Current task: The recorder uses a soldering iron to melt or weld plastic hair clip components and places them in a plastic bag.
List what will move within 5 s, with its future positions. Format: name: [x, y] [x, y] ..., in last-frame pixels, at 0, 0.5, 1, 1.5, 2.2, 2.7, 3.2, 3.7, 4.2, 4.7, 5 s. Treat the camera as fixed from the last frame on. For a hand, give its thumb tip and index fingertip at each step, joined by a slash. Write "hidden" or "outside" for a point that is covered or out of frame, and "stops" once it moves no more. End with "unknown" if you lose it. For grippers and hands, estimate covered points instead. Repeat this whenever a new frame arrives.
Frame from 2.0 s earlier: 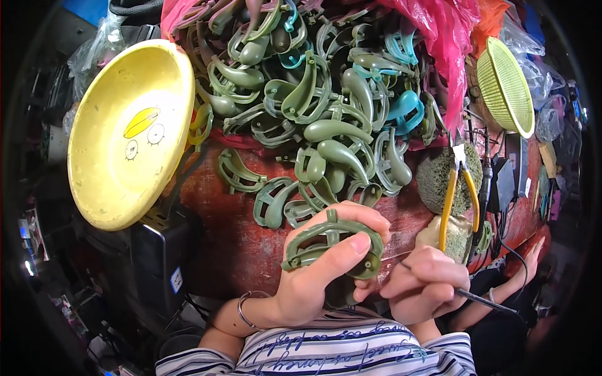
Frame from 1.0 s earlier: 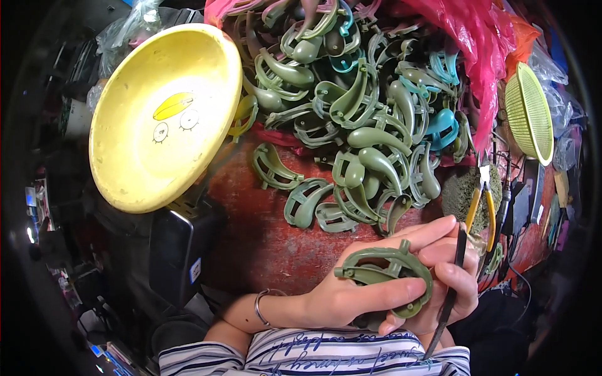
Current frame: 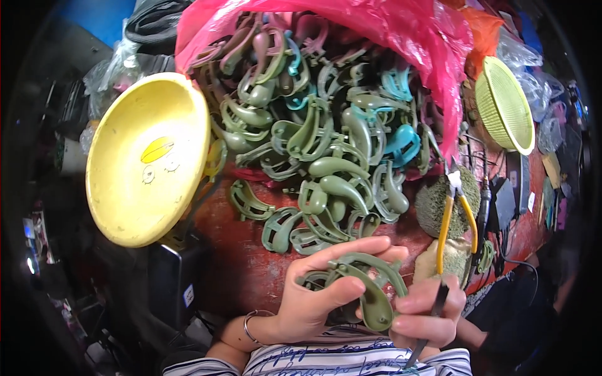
thin dark metal scraper blade: [431, 323] [421, 344] [418, 333] [414, 325] [404, 309] [406, 262] [371, 232] [401, 250] [408, 270] [416, 319] [420, 313]
bunch of green hair clips: [340, 296] [341, 297] [335, 304] [331, 301] [318, 296] [309, 268] [311, 273] [310, 269] [331, 295] [318, 295] [316, 296]
green hair clip: [374, 290] [377, 305] [373, 302] [369, 298] [357, 277] [315, 260] hidden hidden hidden hidden hidden
green hair clip: [344, 192] [344, 192] [344, 192] [344, 192] [344, 192] [344, 192] [344, 192] [348, 215] [357, 254] [326, 249] [321, 251]
left hand: [359, 279]/[373, 238] [362, 293]/[399, 255] [362, 299]/[387, 240] [365, 305]/[378, 234] [365, 287]/[364, 238] [299, 238]/[322, 208] [321, 233]/[329, 234] [314, 229]/[323, 217] [360, 258]/[367, 240] [333, 251]/[328, 206] [330, 253]/[324, 214]
right hand: [373, 322]/[392, 324] [374, 351]/[376, 360] [377, 350]/[381, 346] [362, 338]/[376, 334] [364, 309]/[377, 299] [379, 234]/[391, 222] [359, 206]/[375, 185] [372, 222]/[388, 211] [377, 254]/[393, 228] [390, 325]/[384, 296] [388, 317]/[383, 292]

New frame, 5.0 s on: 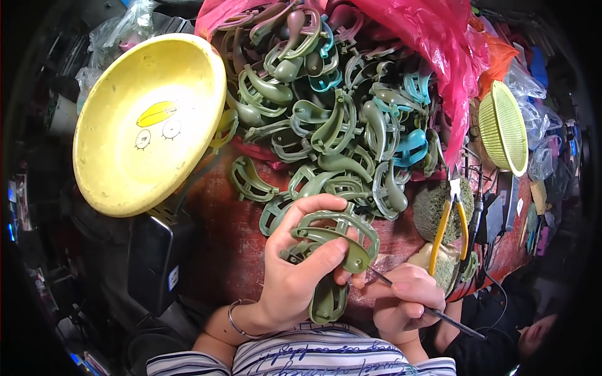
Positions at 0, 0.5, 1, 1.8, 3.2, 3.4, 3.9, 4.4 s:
thin dark metal scraper blade: [428, 308] [430, 311] [433, 305] [420, 341] [405, 187] [404, 222] [411, 239] [424, 241]
bunch of green hair clips: [324, 287] [324, 289] [280, 281] [310, 286] [303, 272] [304, 270] stops
green hair clip: [339, 239] [340, 244] [293, 236] [332, 242] [317, 223] [315, 222] [328, 227] [327, 227]
teal hair clip: [390, 106] [390, 106] [390, 106] [390, 106] [390, 113] [376, 137] [390, 183] [382, 183]
grey-green hair clip: [392, 96] [392, 96] [392, 96] [392, 96] [390, 99] [379, 121] [398, 163] [366, 181]
left hand: [344, 243]/[339, 202] [347, 248]/[343, 206] [295, 234]/[297, 194] [327, 245]/[333, 204] [318, 232]/[323, 202] [320, 230]/[324, 204] [320, 239]/[324, 209] [319, 239]/[323, 208]
right hand: [396, 312]/[392, 286] [399, 314]/[392, 289] [406, 276]/[419, 252] [357, 323]/[363, 306] [400, 148]/[394, 124] [404, 176]/[400, 154] [382, 211]/[401, 201] [394, 214]/[413, 211]

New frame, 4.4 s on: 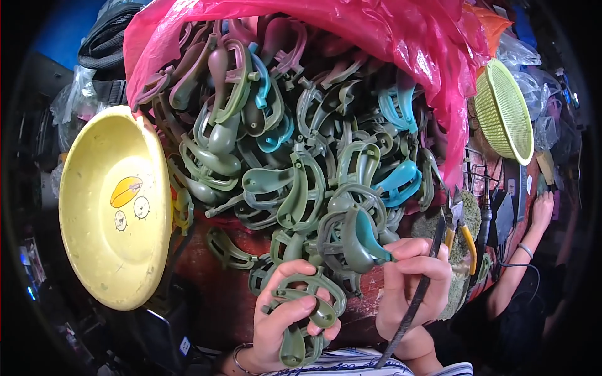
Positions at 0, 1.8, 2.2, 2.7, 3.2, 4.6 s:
thin dark metal scraper blade: [419, 293] [429, 272] [426, 294] [435, 302] [444, 276] [452, 283]
bunch of green hair clips: [299, 334] [306, 340] [305, 337] [306, 335] [308, 337] [311, 334]
green hair clip: [309, 297] [321, 305] [318, 302] [319, 299] [321, 303] [324, 300]
teal hair clip: [367, 237] [322, 246] stops
turquoise hair clip: [398, 183] [396, 192] [395, 228] [412, 238] [427, 213] [400, 228]
grey-green hair clip: [346, 240] [335, 219] stops
olive green hair clip: hidden [433, 177] [433, 177] [433, 177] [433, 177] [414, 206]
left hand: [306, 302]/[307, 267] [324, 307]/[331, 265] [318, 309]/[327, 269] [321, 303]/[328, 262] [324, 307]/[333, 264] [326, 304]/[337, 264]
right hand: [385, 264]/[404, 264] [419, 221]/[421, 199] [406, 252]/[413, 246] [411, 266]/[427, 268] [448, 235]/[450, 213] [434, 235]/[436, 216]

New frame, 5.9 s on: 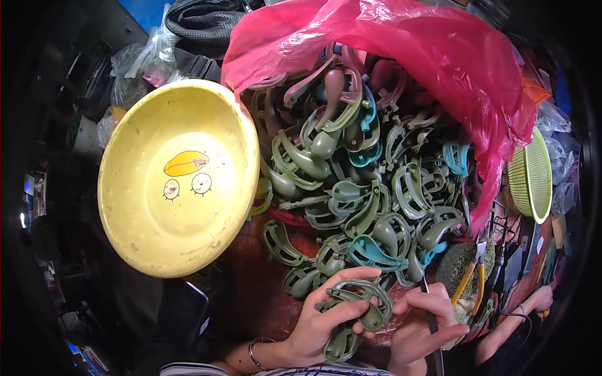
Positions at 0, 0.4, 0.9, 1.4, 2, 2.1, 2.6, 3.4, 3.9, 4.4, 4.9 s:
thin dark metal scraper blade: [433, 324] [396, 327] [380, 318] [411, 306] [379, 282] [379, 282] [395, 284] [446, 350] [415, 375] [427, 375] [429, 369]
bunch of green hair clips: [342, 331] [332, 334] [325, 337] [330, 336] [353, 352] [351, 351] [348, 349] [347, 344] [343, 345] [352, 353] [353, 356]
green hair clip: [360, 301] [341, 300] [332, 304] [339, 303] [373, 348] [371, 347] [370, 345] [364, 305] [369, 307] [380, 327] [394, 342]
teal hair clip: [374, 254] [368, 251] [370, 267] [377, 280] [377, 280] hidden hidden hidden hidden hidden hidden
left hand: [364, 306]/[374, 271] [342, 305]/[348, 267] [335, 309]/[340, 269] [343, 309]/[349, 270] [380, 360]/[407, 325] [379, 359]/[407, 325] [372, 359]/[398, 323] [366, 312]/[372, 267] [368, 311]/[378, 267] [383, 333]/[398, 285] [394, 356]/[416, 296]
right hand: [467, 334]/[411, 295] [380, 295]/[372, 251] [357, 270]/[365, 237] [405, 267]/[411, 237] [365, 269]/[363, 228] [370, 268]/[363, 233] [396, 248]/[412, 205] [452, 344]/[452, 309] [368, 370]/[381, 355] outside/[347, 358] [411, 342]/[418, 364]

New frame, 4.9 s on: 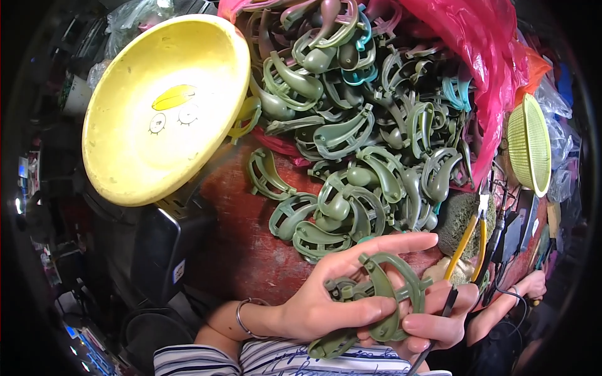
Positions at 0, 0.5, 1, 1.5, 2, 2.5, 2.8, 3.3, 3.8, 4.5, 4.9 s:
thin dark metal scraper blade: [436, 331] [434, 309] [436, 297] [384, 252] [408, 297] [421, 320] [428, 311] [426, 312] [425, 315] [442, 311] [440, 320]
bunch of green hair clips: [346, 310] [347, 291] [320, 283] [322, 268] [337, 266] [338, 271] [338, 275] [335, 272] [336, 270] [340, 278] [341, 287]
green hair clip: [395, 293] [390, 267] [348, 253] hidden hidden hidden hidden hidden hidden hidden hidden
green hair clip: [383, 171] [383, 171] [383, 171] [384, 169] [365, 220] [358, 217] [358, 223] [355, 225] [352, 225] [361, 235] [364, 238]
left hand: [398, 308]/[417, 240] [380, 286]/[404, 233] [343, 264]/[353, 211] [337, 224]/[342, 223] [374, 243]/[371, 201] [356, 229]/[366, 221] [360, 239]/[362, 221] [363, 236]/[360, 227] [363, 238]/[358, 224] [370, 250]/[369, 234] [370, 251]/[375, 244]
right hand: [413, 297]/[425, 322] [421, 289]/[410, 278] [428, 249]/[423, 259] [392, 207]/[402, 185] [384, 259]/[390, 243] [365, 304]/[378, 287] [370, 305]/[387, 279] [368, 304]/[389, 280] [373, 304]/[391, 284] [391, 311]/[407, 277] [379, 316]/[398, 281]

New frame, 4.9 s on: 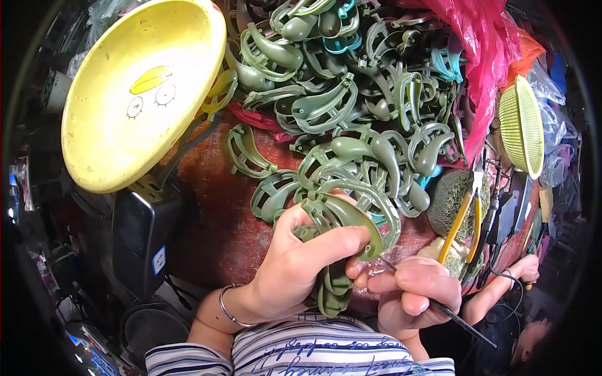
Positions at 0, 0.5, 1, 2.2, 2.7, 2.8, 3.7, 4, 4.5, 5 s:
thin dark metal scraper blade: [440, 306] [449, 319] [433, 321] [435, 299] [430, 289] [425, 288] [380, 228] [370, 208] [398, 195] [454, 296]
bunch of green hair clips: [329, 273] [326, 270] [328, 267] [340, 272] [320, 262] [321, 274] [308, 253] [306, 257] [315, 255] [338, 266]
green hair clip: [352, 216] [351, 217] [352, 215] [378, 249] [381, 238] [374, 240] hidden hidden hidden hidden
green hair clip: [387, 160] [387, 160] [387, 160] [387, 160] [387, 160] [387, 160] [387, 160] [387, 160] [405, 170] [424, 254]
left hand: [359, 231]/[364, 224] [359, 234]/[358, 219] [362, 232]/[360, 218] [383, 270]/[385, 247] [372, 240]/[363, 207] [365, 249]/[355, 221] [303, 215]/[327, 192] [318, 204]/[320, 219] [333, 206]/[341, 213] [361, 202]/[393, 212]
right hand: [373, 303]/[392, 264] [364, 328]/[389, 295] [349, 328]/[377, 292] [424, 294]/[419, 269] [421, 272]/[403, 261] [400, 252]/[395, 250] [385, 168]/[401, 151] [386, 154]/[413, 127] [385, 170]/[415, 155] [445, 253]/[455, 226]

